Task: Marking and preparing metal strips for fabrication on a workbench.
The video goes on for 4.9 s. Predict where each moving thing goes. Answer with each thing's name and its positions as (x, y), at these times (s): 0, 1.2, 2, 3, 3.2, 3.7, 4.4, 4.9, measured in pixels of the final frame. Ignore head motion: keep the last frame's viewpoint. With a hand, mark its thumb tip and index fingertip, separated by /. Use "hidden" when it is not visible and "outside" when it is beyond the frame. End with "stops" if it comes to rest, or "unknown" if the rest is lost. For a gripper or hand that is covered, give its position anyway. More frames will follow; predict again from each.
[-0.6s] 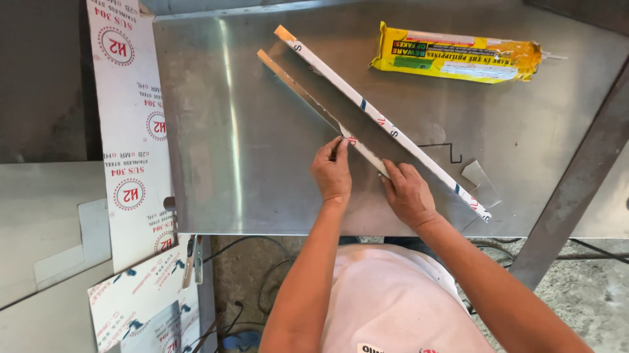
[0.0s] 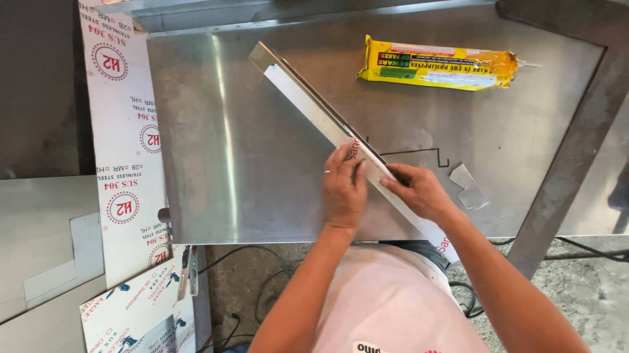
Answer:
right hand: (384, 182)/(384, 168) (355, 125)/(357, 122) (359, 125)/(359, 124) (352, 129)/(357, 133) (358, 126)/(359, 132) (351, 127)/(353, 131) (380, 126)/(380, 129) (370, 142)/(366, 136)

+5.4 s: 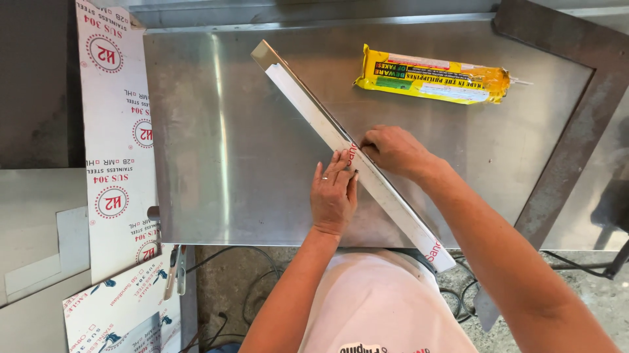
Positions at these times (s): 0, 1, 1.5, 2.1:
right hand: (366, 149)/(368, 147) (357, 152)/(356, 146) (358, 145)/(358, 142) (358, 142)/(359, 137)

